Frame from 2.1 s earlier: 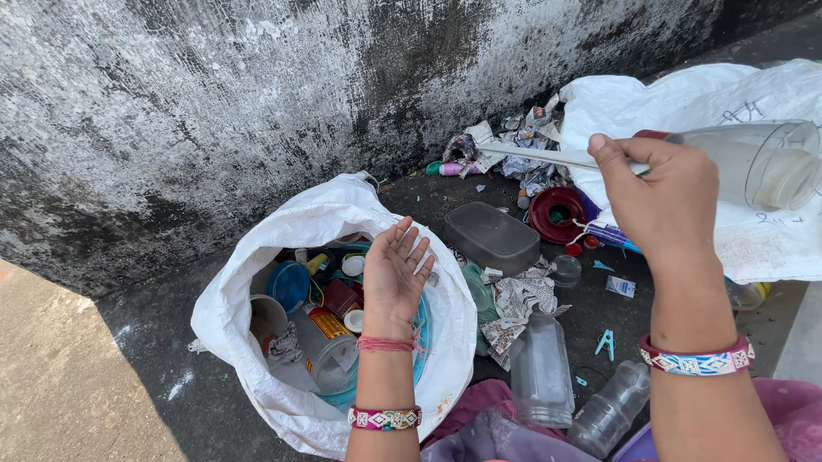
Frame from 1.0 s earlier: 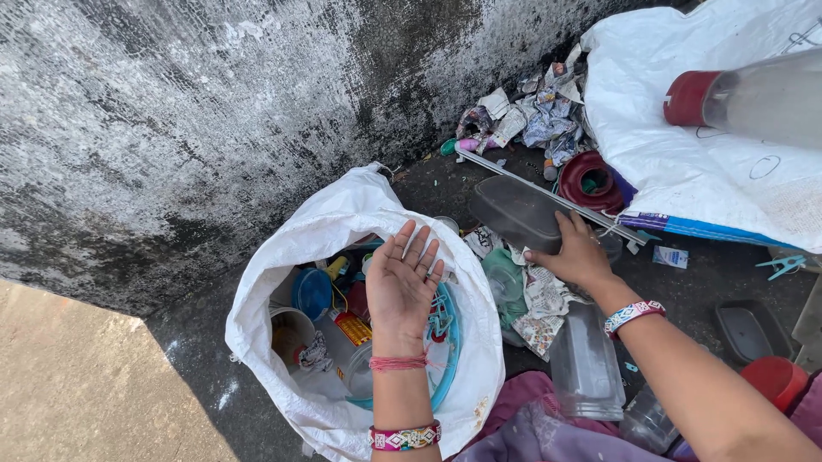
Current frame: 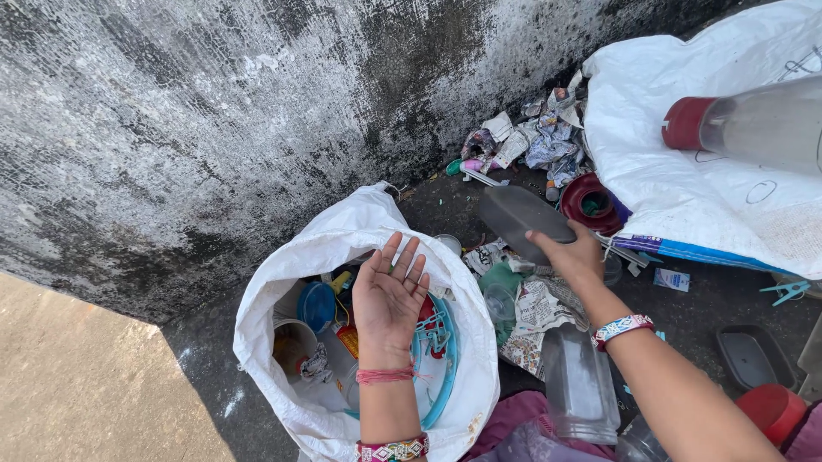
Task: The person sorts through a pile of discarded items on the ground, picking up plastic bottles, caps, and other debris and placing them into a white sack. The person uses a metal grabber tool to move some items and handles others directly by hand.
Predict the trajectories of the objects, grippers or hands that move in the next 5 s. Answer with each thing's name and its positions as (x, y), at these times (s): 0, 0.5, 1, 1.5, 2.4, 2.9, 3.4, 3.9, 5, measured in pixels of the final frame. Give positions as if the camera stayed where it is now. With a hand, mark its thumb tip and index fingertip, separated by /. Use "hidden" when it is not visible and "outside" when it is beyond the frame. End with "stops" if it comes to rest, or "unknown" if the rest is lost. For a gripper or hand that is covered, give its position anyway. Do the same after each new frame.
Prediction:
grey rectangular plastic container: (527, 223) (446, 158) (371, 314) (325, 339) (275, 364) (244, 359) (247, 354) (270, 327) (264, 327)
open white woven sack: (366, 334) (370, 337) (380, 329) (381, 335) (396, 325) (383, 327) (394, 326) (393, 327) (401, 329)
left hand: (376, 257)/(400, 234) (296, 295)/(309, 288) (230, 311)/(250, 294) (237, 297)/(226, 291) (212, 385)/(138, 351) (203, 380)/(170, 349) (211, 374)/(197, 347) (233, 368)/(220, 343) (207, 375)/(186, 352)
right hand: (529, 238)/(566, 223) (547, 185)/(477, 194) (442, 294)/(434, 297) (369, 360)/(387, 304) (300, 399)/(324, 328) (268, 401)/(297, 326) (265, 398)/(271, 344) (294, 388)/(268, 339) (288, 331)/(266, 312)

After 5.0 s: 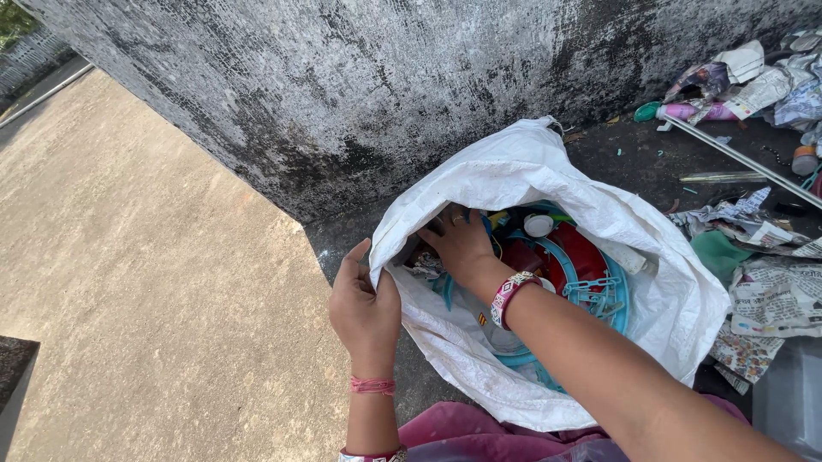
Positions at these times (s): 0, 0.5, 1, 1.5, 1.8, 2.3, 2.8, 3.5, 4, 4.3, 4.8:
long white-grey strip tool: (764, 171) (764, 171) (764, 171) (764, 171) (764, 171) (764, 171) (765, 197) (798, 149) (754, 162) (765, 158) (777, 147)
open white woven sack: (546, 276) (526, 281) (521, 280) (513, 279) (508, 274) (497, 265) (492, 266) (500, 273) stops
pink bottle with white cap: (700, 113) (700, 113) (700, 113) (700, 113) (700, 113) (700, 113) (700, 113) (700, 113) (700, 113) (673, 132) (671, 179)
crumpled colour-printed paper scrap: (699, 83) (699, 83) (699, 83) (699, 83) (699, 83) (699, 83) (699, 83) (699, 83) (699, 83) (662, 106) (643, 149)
left hand: (383, 270)/(367, 243) (379, 256)/(373, 256) (390, 259)/(366, 240) (556, 198)/(544, 198) (610, 177)/(621, 179) (552, 178)/(567, 181) (563, 172)/(582, 176) (543, 164)/(565, 168) (549, 167)/(570, 169) (557, 166)/(574, 168) (557, 163)/(575, 165)
right hand: (438, 249)/(418, 225) (502, 224)/(470, 194) (514, 229)/(499, 188) (572, 238)/(546, 204) (736, 194)/(719, 176) outside outside outside (779, 236)/(780, 196) (816, 207)/(793, 180) outside

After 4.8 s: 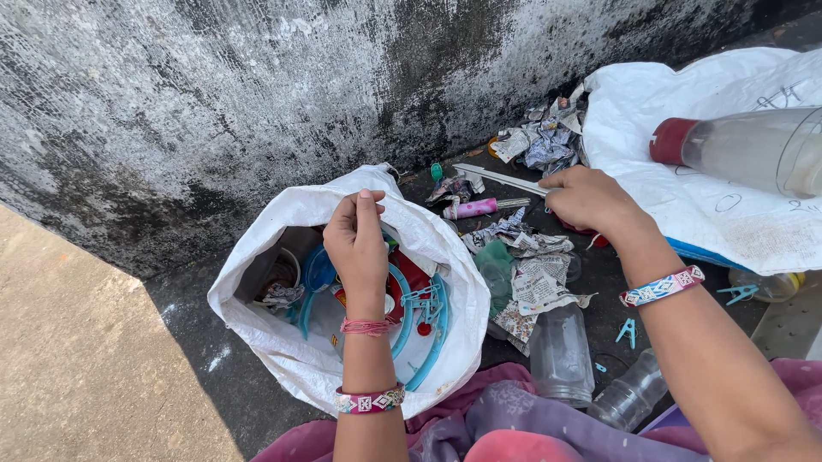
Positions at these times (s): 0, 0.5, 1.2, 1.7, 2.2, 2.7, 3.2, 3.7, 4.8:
long white-grey strip tool: (511, 181) (500, 197) (528, 170) (538, 208) (514, 203) stops
pink bottle with white cap: (471, 208) (471, 208) (471, 208) (471, 208) (471, 208) (469, 214) (474, 194) (485, 195) (412, 240)
crumpled colour-printed paper scrap: (456, 189) (483, 182) stops
left hand: (363, 193)/(381, 196) (363, 193)/(381, 196) (393, 203)/(401, 203) (409, 235)/(406, 242) (422, 288)/(403, 256) (423, 282)/(403, 257) (421, 282)/(404, 251) (423, 257)/(416, 254) (413, 269)/(403, 242)
right hand: (556, 200)/(544, 181) (553, 207)/(539, 196) (570, 196)/(562, 177) (563, 244)/(568, 223) (499, 241)/(495, 227) (484, 227)/(477, 208) (473, 210)/(485, 192) (482, 206)/(487, 191) (446, 222)/(440, 207)

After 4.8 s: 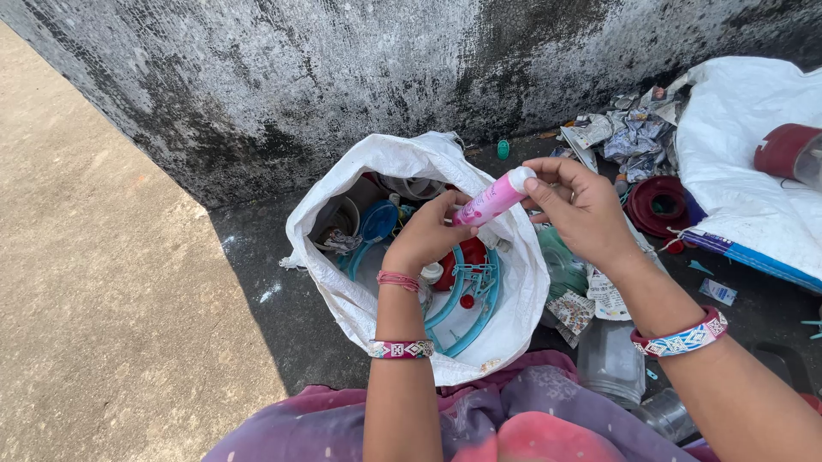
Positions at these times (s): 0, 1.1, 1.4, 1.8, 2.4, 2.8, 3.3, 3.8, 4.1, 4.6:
long white-grey strip tool: (584, 157) (584, 157) (584, 157) (584, 157) (584, 157) (584, 157) (584, 157) (584, 157) (614, 202) (614, 202)
pink bottle with white cap: (493, 199) (376, 224) (393, 219) (392, 222) (352, 226) (349, 223) stops
left hand: (481, 231)/(473, 203) (388, 229)/(359, 218) (390, 223)/(366, 223) (398, 248)/(381, 240) (351, 224)/(375, 232) (363, 217)/(366, 218) (423, 185)/(437, 182) (451, 181)/(462, 180) (455, 180)/(465, 177) (468, 183)/(477, 180)
right hand: (531, 186)/(525, 171) (470, 253)/(468, 236) (472, 256)/(469, 239) (469, 259)/(467, 241) (471, 263)/(469, 243) (470, 267)/(467, 242) (482, 262)/(485, 230) (580, 209)/(587, 194) (639, 268)/(657, 249) (634, 276)/(652, 247)

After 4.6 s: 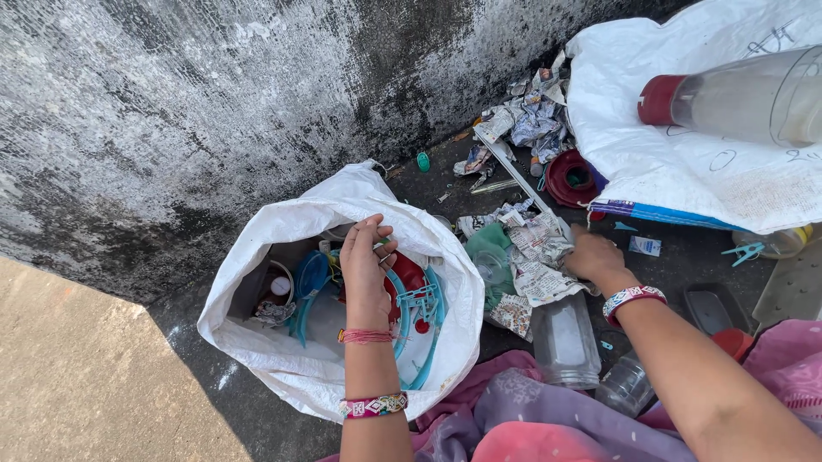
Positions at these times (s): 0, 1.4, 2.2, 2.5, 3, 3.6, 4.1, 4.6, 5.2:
long white-grey strip tool: (527, 190) (498, 157) (504, 188) (508, 210) stops
green plastic cap: (423, 162) (423, 162) (423, 162) (423, 162) (423, 162) (471, 208) (465, 168) (412, 206) (381, 232)
torn newspaper sheet: (542, 240) (516, 191) (534, 354) stops
left hand: (368, 223)/(379, 216) (372, 220)/(383, 211) (379, 229)/(391, 231) (384, 257)/(372, 249) (376, 287)/(369, 256) (369, 286)/(368, 256) (376, 287)/(373, 255) (397, 251)/(374, 220) (356, 250)/(363, 237)
right hand: (565, 255)/(574, 221) (546, 171)/(543, 158) (530, 218)/(532, 196) (496, 245)/(498, 217) (465, 231)/(461, 218) (457, 226)/(463, 221) (457, 162)/(455, 155) (412, 204)/(401, 200) (402, 244)/(390, 246)

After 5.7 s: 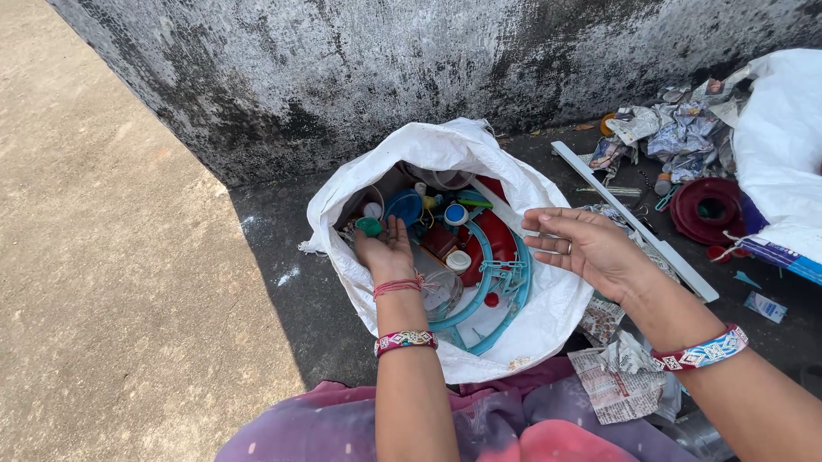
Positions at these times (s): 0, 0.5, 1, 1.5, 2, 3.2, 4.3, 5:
green plastic cap: (369, 227) (370, 220) (374, 205) (374, 207) (361, 212) hidden hidden hidden
left hand: (356, 229)/(372, 222) (368, 224)/(373, 222) (373, 218)/(378, 211) (383, 222)/(378, 212) (370, 234)/(363, 227) (454, 201)/(456, 193) (457, 201)/(462, 194) (463, 194)/(468, 187)
right hand: (545, 219)/(528, 219) (549, 218)/(533, 217) (550, 212)/(534, 213) (547, 217)/(534, 216) (546, 217)/(531, 218) (545, 216)/(539, 204) (633, 222)/(645, 208) (647, 208)/(661, 188)

